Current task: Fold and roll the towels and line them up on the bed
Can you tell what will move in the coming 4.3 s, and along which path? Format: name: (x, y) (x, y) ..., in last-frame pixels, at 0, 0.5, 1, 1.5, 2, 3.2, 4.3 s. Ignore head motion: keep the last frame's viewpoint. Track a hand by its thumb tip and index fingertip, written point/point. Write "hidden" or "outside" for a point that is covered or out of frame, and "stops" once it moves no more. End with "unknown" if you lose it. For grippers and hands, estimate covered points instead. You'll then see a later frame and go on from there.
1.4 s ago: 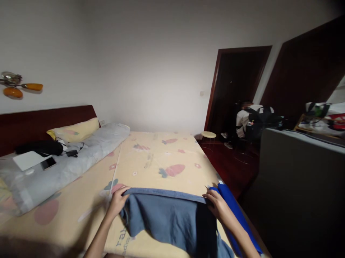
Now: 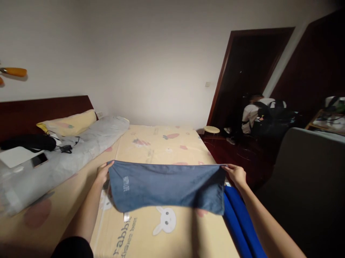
gray-blue towel: (167, 185) (167, 180) (164, 212) stops
left hand: (116, 161)/(114, 162) (104, 191)/(105, 188) (97, 236)/(97, 235) (89, 244)/(93, 241) (134, 232)/(134, 218) (146, 211)/(150, 208) (171, 216)/(174, 214)
right hand: (222, 165)/(223, 166) (231, 201)/(227, 197) (234, 251)/(231, 250) outside (198, 245)/(193, 232) (190, 214)/(189, 208) (198, 200)/(203, 193)

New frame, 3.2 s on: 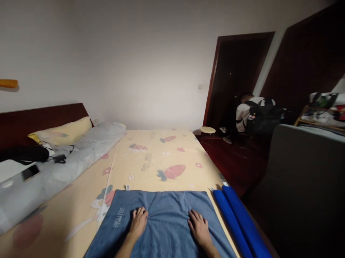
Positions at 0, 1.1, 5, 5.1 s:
left hand: (144, 219)/(149, 216) (170, 223)/(174, 221) (143, 213)/(142, 203) (149, 223)/(150, 211)
right hand: (190, 219)/(189, 212) (198, 204)/(202, 195) unknown

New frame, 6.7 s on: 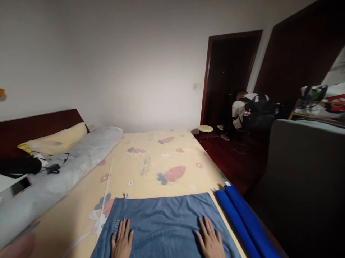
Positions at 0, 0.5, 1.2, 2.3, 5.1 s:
left hand: (132, 233)/(131, 220) (148, 208)/(149, 198) (167, 209)/(168, 198) (167, 209)/(166, 198) unknown
right hand: (195, 233)/(197, 218) (184, 207)/(185, 197) (174, 209)/(174, 199) (173, 205)/(173, 197) unknown

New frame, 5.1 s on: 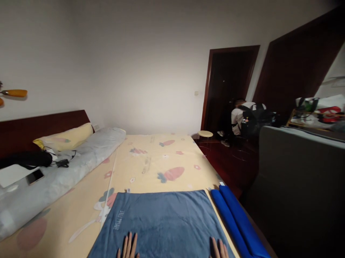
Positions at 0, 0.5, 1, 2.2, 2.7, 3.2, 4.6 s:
gray-blue towel: (163, 222) (163, 222) (163, 222) (163, 222) (162, 217) (171, 208) (167, 187)

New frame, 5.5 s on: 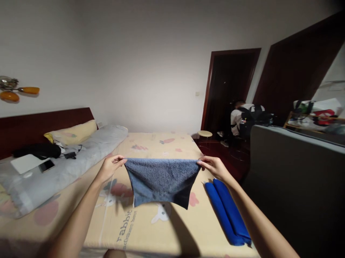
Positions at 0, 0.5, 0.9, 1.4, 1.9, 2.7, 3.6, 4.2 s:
gray-blue towel: (162, 181) (163, 217) (163, 211) (163, 164) (164, 199) (163, 209) stops
left hand: (128, 160)/(126, 162) (135, 173)/(133, 176) (141, 173)/(139, 179) (138, 160)/(138, 160) (135, 228)/(139, 229) (128, 240)/(133, 241) (146, 230)/(148, 216) (149, 212)/(153, 203)
right hand: (198, 162)/(198, 164) (185, 171)/(189, 175) (181, 174)/(183, 179) (187, 161)/(187, 161) (191, 223)/(190, 225) (198, 246)/(193, 240) (178, 232)/(180, 219) (172, 211)/(172, 203)

